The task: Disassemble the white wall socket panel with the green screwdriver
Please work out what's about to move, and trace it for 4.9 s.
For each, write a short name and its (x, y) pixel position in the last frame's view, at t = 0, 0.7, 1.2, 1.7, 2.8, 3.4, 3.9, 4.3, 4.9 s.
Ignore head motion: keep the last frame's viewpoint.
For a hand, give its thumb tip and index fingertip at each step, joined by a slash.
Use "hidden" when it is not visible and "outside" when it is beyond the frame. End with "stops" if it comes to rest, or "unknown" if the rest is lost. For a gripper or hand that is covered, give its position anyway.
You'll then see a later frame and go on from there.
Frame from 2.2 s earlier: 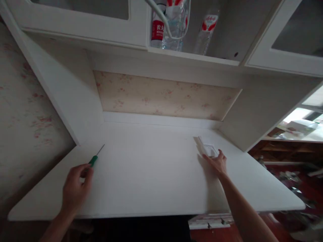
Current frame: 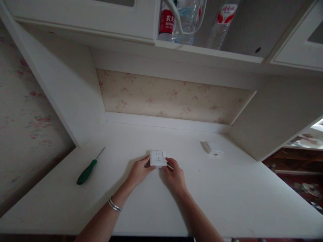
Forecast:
white socket cover frame: (158, 158) (158, 158) (158, 158) (158, 158) (158, 155) (140, 138) (123, 132) (110, 128) (110, 128)
left hand: (155, 167)/(155, 155) (153, 166)/(154, 156) (153, 167)/(154, 157) (153, 167)/(154, 157) (152, 162)/(151, 153) (134, 140)/(132, 136) unknown

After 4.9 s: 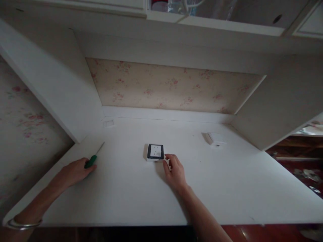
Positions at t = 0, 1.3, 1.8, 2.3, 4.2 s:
green-handled screwdriver: (93, 159) (166, 140) (150, 137) (147, 136) (151, 140)
white socket back box: (155, 159) (156, 160) (155, 161) hidden (159, 165)
left hand: (95, 164)/(89, 164) (156, 160)/(154, 147) (155, 163)/(155, 149) unknown
right hand: (166, 163)/(164, 157) (177, 119)/(172, 129) (150, 118)/(150, 128) (141, 120)/(142, 124) (148, 137)/(148, 133)

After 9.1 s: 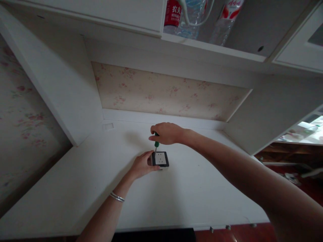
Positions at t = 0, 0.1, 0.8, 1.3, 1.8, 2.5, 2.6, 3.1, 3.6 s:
green-handled screwdriver: (157, 143) (157, 144) (170, 141) (173, 145) (173, 145) (173, 145) (173, 144) (173, 145) (170, 146)
right hand: (152, 138)/(153, 135) (156, 141)/(152, 138) (170, 136)/(170, 135) (174, 140)/(173, 140) (174, 140)/(173, 140) (172, 138)/(173, 138) (173, 138)/(173, 137) (170, 140)/(172, 138) (170, 143)/(165, 140)

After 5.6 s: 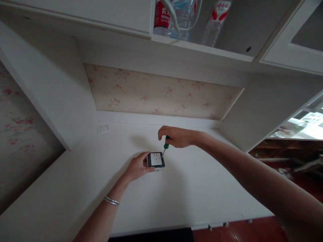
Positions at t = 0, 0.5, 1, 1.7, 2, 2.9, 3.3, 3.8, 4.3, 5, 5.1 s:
right hand: (167, 141)/(159, 141) (164, 141)/(159, 138) (161, 137)/(160, 136) (163, 143)/(158, 139) (166, 142)/(158, 138) (162, 141)/(161, 136) (162, 140)/(158, 134) (164, 141)/(157, 135) (162, 140)/(159, 136) (163, 140)/(160, 138) (165, 143)/(158, 138)

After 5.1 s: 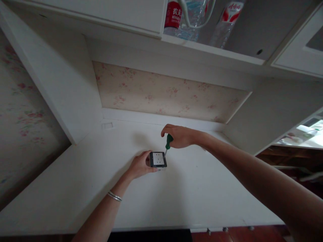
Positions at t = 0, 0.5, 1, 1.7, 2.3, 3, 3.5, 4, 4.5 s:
green-handled screwdriver: (168, 145) (168, 145) (167, 145) (176, 148) (168, 159) (168, 168) stops
black-rimmed white socket module: (158, 159) (158, 159) (157, 158) (156, 158) (155, 153) stops
right hand: (168, 142)/(162, 138) (165, 140)/(164, 138) (170, 144)/(162, 141) (181, 150)/(180, 147) (173, 159)/(170, 156) (166, 153)/(163, 150) (165, 154)/(163, 150) stops

